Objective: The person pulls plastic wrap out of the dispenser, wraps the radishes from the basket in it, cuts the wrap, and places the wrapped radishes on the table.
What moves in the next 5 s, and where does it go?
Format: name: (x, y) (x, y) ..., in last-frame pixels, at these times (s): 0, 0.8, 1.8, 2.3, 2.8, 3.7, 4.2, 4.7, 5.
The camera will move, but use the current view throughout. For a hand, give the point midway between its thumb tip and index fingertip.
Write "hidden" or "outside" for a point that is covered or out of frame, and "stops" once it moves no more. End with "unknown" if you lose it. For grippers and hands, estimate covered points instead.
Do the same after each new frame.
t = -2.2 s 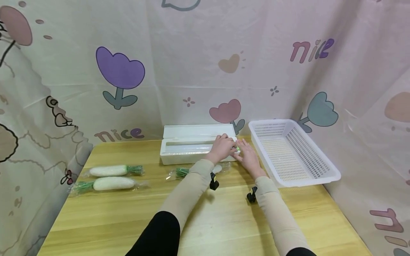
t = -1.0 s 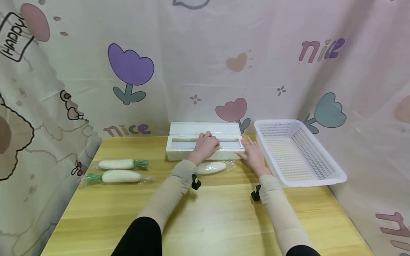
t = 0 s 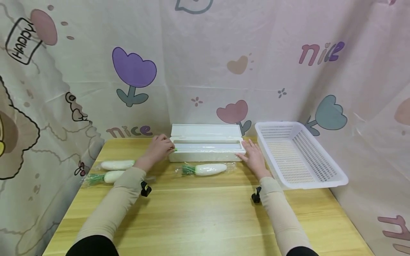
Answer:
left hand: (169, 151) (166, 148) (182, 161) (172, 157) (173, 156) (175, 157) (170, 169) (171, 172) (178, 164)
right hand: (235, 148) (236, 149) (234, 155) (236, 158) (233, 158) (232, 158) (235, 170) (238, 172) (234, 164)

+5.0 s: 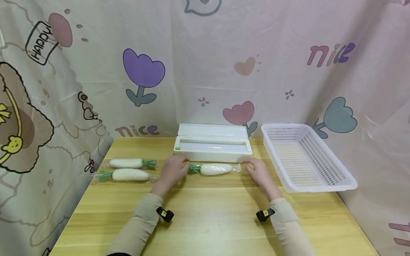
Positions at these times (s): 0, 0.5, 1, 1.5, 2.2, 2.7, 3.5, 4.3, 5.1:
plastic-wrapped white radish: (211, 169) (213, 169) (212, 173) (211, 172) (209, 181) (206, 181) (183, 190) (141, 193) (122, 191)
left hand: (184, 164) (193, 169) (191, 172) (190, 166) (185, 179) (178, 180) (153, 188) (110, 194) (89, 192)
right hand: (240, 164) (227, 171) (228, 176) (229, 184) (231, 184) (230, 183) (206, 193) (165, 193) (148, 190)

